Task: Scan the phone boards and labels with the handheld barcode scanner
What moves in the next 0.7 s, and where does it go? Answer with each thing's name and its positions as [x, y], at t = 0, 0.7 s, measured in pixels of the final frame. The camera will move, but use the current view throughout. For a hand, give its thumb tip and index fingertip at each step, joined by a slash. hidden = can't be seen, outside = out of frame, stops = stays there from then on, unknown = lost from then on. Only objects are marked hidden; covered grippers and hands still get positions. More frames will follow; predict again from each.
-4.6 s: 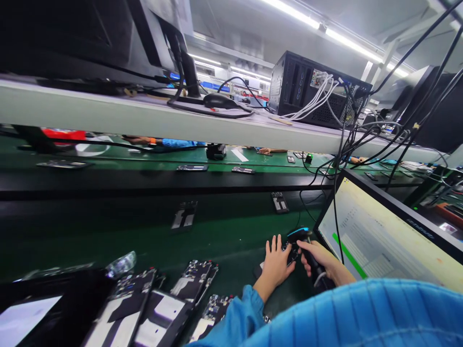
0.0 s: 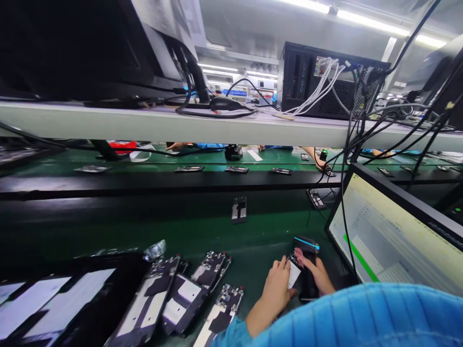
left hand: [293, 295]/[290, 262] [288, 251]/[295, 254]

